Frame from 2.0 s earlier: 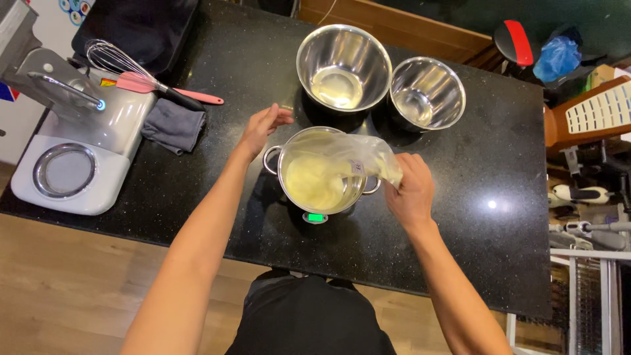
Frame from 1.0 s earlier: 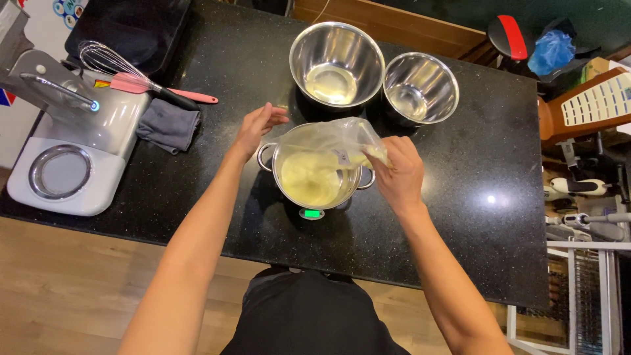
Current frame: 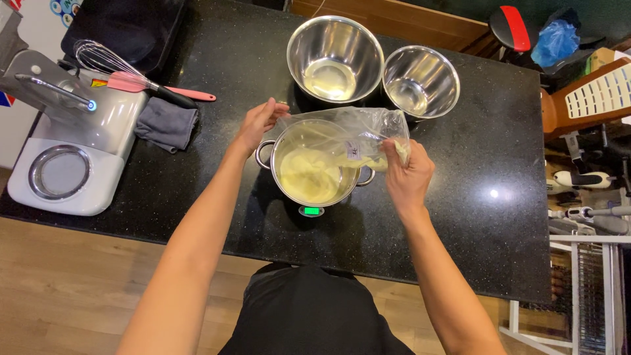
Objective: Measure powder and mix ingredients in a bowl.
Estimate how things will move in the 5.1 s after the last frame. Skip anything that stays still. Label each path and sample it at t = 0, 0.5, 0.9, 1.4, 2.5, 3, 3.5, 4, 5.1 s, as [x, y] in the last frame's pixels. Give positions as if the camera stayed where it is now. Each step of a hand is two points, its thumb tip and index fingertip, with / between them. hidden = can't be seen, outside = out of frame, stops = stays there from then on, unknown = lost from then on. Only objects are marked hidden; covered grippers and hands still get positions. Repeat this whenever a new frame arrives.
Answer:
clear plastic bag of yellow powder: [359, 140] [352, 143] [355, 146] [389, 145] [369, 159] [365, 154] [370, 156] [375, 156] [349, 254]
left hand: [271, 98]/[286, 108] [270, 97]/[285, 106] [269, 96]/[285, 106] [270, 99]/[280, 108] [359, 113]/[348, 116] [341, 141]/[334, 143] [344, 143]/[334, 153] [329, 126]/[326, 143] [360, 228]/[345, 237]
right hand: [386, 142]/[384, 147] [378, 150]/[382, 144] [379, 155]/[382, 146] [427, 149]/[412, 154] [386, 182]/[369, 177] [384, 180]/[365, 172] [385, 180]/[366, 177] [391, 185]/[382, 175] [354, 253]/[387, 215]

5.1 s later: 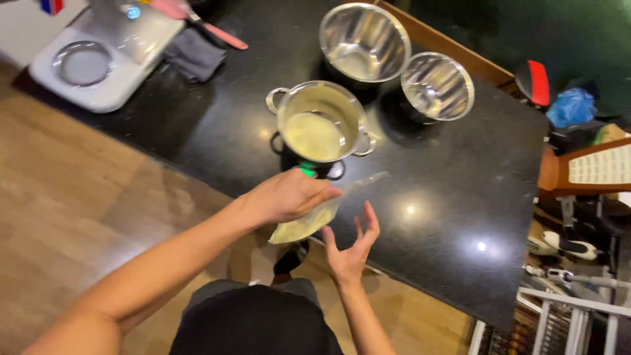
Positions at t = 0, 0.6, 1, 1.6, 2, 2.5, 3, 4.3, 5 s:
clear plastic bag of yellow powder: [315, 215] [166, 214] [187, 155] hidden hidden hidden hidden hidden hidden
steel pot with two handles: [320, 123] [320, 123] [320, 123] [320, 123] [320, 123] [320, 123] [320, 123] [224, 47] hidden
wire whisk with black handle: [189, 15] [189, 15] [189, 15] [189, 15] [189, 15] [189, 15] outside outside [466, 311]
left hand: [337, 194]/[320, 200] [187, 216]/[177, 208] [154, 157]/[148, 149] [178, 177]/[178, 177] [223, 77]/[221, 71] [269, 1]/outside outside [188, 100]/[195, 78] unknown
right hand: [323, 228]/[369, 207] [170, 221]/[178, 192] [235, 157]/[229, 158] [291, 141]/[289, 135] [213, 153]/[219, 145] [297, 42]/[295, 30] [286, 45]/[292, 45] [270, 60]/[287, 51] [466, 308]/[432, 266]

